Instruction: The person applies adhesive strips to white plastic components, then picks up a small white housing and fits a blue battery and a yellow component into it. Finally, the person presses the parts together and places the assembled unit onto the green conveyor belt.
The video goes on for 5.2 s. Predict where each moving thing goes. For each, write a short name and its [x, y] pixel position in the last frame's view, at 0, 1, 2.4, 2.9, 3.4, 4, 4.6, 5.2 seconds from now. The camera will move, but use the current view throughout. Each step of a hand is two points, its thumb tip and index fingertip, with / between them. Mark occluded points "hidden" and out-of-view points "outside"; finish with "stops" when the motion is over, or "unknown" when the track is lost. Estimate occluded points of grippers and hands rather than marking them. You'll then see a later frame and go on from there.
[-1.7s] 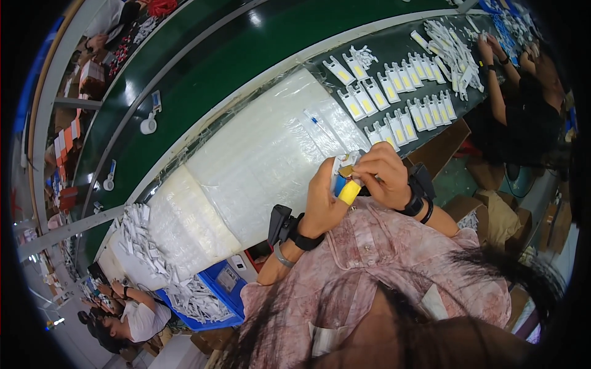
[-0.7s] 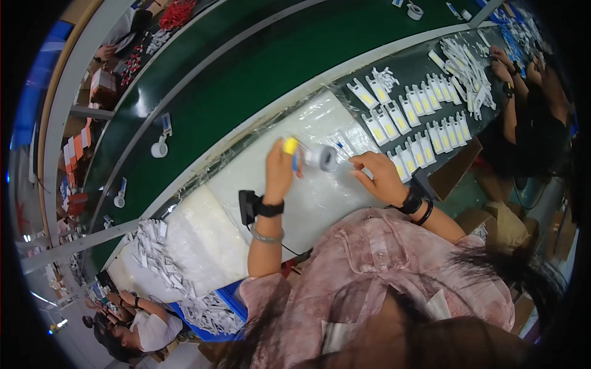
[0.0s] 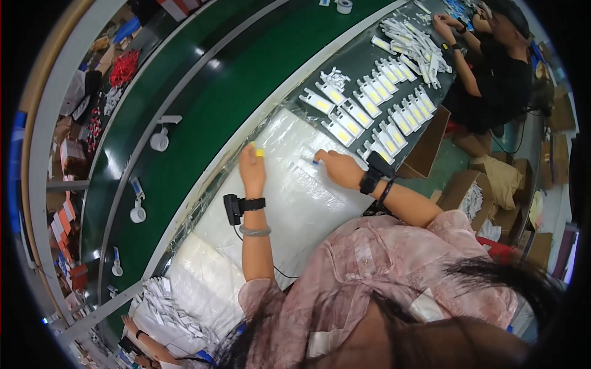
blue-handled screwdriver: [315, 162] [429, 145] [425, 134] [428, 133] [430, 125] [421, 104] stops
left hand: [259, 154]/[253, 145] [335, 88]/[337, 83] [396, 124]/[397, 117] [400, 125]/[400, 117] [403, 133]/[397, 118] stops
right hand: [329, 166]/[322, 159] [430, 161]/[428, 162] [412, 138]/[408, 130] [415, 136]/[413, 131] [419, 129]/[414, 124] [410, 108]/[410, 112] stops

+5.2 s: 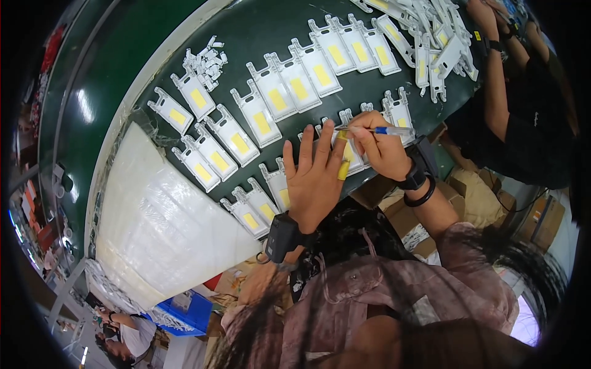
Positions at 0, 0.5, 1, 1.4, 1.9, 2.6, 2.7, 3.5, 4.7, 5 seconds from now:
blue-handled screwdriver: [380, 130] [374, 128] [373, 122] [384, 127] [394, 143] [383, 149] [378, 151] [359, 194] [389, 172] [393, 169]
left hand: [342, 163]/[339, 139] [342, 164]/[341, 139] [339, 164]/[340, 138] [256, 133]/[250, 111] [204, 45]/[207, 38] [310, 121]/[312, 107] [320, 140]/[323, 125] [318, 203]/[320, 191] [344, 139]/[346, 126] [350, 155]/[348, 127]
right hand: [357, 131]/[353, 132] [350, 132]/[349, 131] [349, 129]/[348, 130] [361, 131]/[361, 138] [368, 145]/[368, 149] [354, 137]/[344, 144] [350, 137]/[341, 146] [334, 191]/[335, 191] [371, 162]/[375, 149] [376, 158]/[377, 145]

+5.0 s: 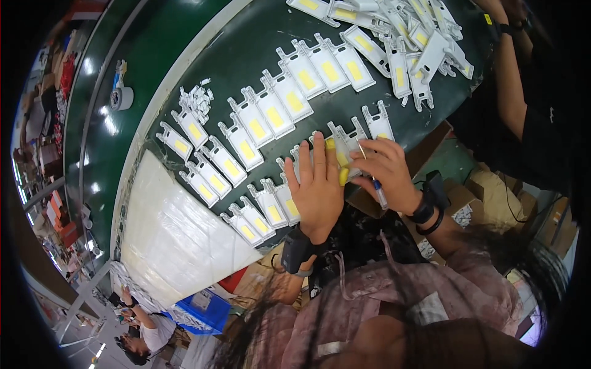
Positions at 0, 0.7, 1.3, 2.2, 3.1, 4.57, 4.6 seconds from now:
blue-handled screwdriver: [377, 185] [373, 138] [371, 141] [364, 129] [362, 124] [396, 174] [395, 176]
left hand: [336, 172]/[330, 147] [341, 167]/[330, 146] [341, 169]/[331, 147] [343, 167]/[338, 144] [340, 172]/[336, 147] [333, 150]/[340, 136] [336, 150]/[344, 137]
right hand: [361, 175]/[357, 163] [353, 138]/[353, 138] [347, 140]/[349, 140] [343, 135]/[345, 138] [343, 128]/[346, 137] [381, 157]/[377, 151] [378, 160]/[373, 152]

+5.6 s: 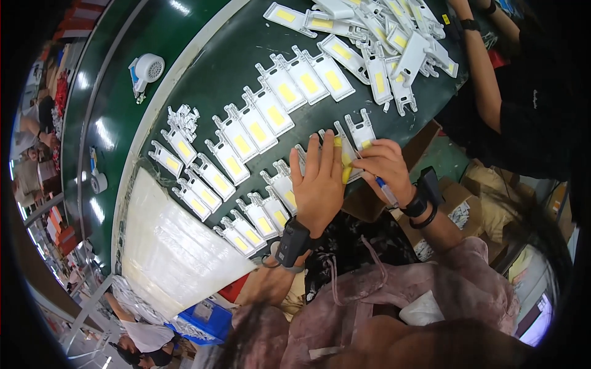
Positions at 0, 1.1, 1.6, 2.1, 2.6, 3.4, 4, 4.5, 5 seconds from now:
blue-handled screwdriver: [380, 183] [374, 142] [371, 136] [363, 132] [367, 130] [363, 134] [374, 121] [393, 110] [155, 239]
right hand: [364, 168]/[357, 162] [358, 138]/[358, 139] [355, 135]/[356, 136] [347, 135]/[347, 136] [351, 133]/[349, 135] [348, 137]/[346, 139] [359, 121]/[357, 132] [366, 97]/[361, 108] [178, 94]/[170, 138]

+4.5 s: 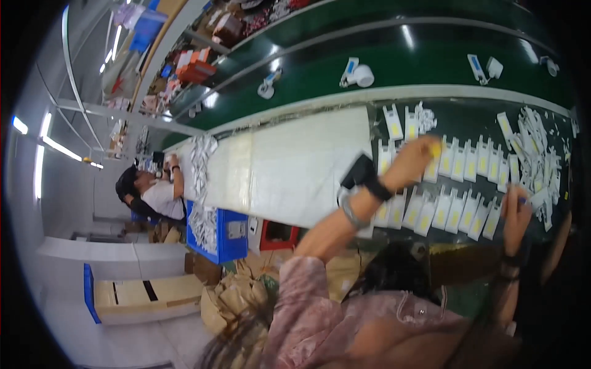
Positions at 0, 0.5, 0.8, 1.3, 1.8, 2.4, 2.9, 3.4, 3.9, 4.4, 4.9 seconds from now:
blue-handled screwdriver: [522, 200] [534, 153] [526, 208] [433, 244] [347, 177] [350, 164] [340, 157] stops
white lamp assembly with blue battery and round head: [269, 86] [269, 86] [269, 86] [269, 86] [269, 86] [258, 88] [286, 154] [284, 199] [270, 199] [247, 186] [246, 167]
left hand: [434, 154]/[439, 146] [414, 150]/[424, 152] [420, 211]/[426, 212] [279, 189]/[288, 185] [232, 141]/[238, 137] [262, 98]/[251, 90] [276, 163]/[273, 147] [261, 182]/[243, 157] [254, 197]/[260, 185] [234, 172]/[241, 167] [249, 164]/[255, 158]
right hand: [513, 189]/[506, 194] [521, 134]/[506, 134] [509, 189]/[496, 190] [424, 253]/[424, 258] [351, 186]/[357, 191] [361, 171]/[366, 166] [288, 139]/[289, 148] [262, 187]/[268, 200] [261, 200]/[265, 205] [243, 190]/[246, 186] [248, 177]/[248, 174]

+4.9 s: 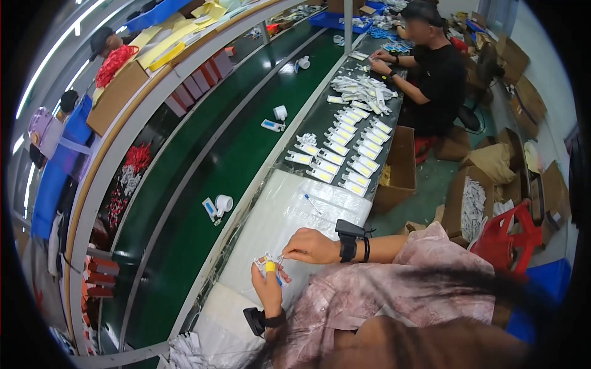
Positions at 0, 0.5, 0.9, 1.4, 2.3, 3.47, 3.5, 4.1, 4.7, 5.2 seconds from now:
white lamp assembly with blue battery and round head: [272, 268] [271, 271] [272, 272] [275, 271] [275, 273] [271, 273] [271, 273] [279, 275] [281, 276] [251, 282]
left hand: [270, 264]/[267, 258] [281, 275]/[271, 261] [285, 277]/[276, 262] [289, 276]/[279, 264] [292, 275]/[277, 259] [278, 271]/[278, 265] [278, 270]/[278, 265] [289, 274]/[283, 261] [290, 274]/[292, 270] [248, 281]/[254, 275]
right hand: [289, 259]/[286, 256] [289, 265]/[284, 263] [289, 266]/[284, 265] [289, 266]/[283, 264] [292, 265]/[283, 263] [286, 269]/[277, 266] [286, 269]/[277, 265] [292, 268]/[286, 267] [295, 272]/[289, 269] [266, 274]/[257, 272]

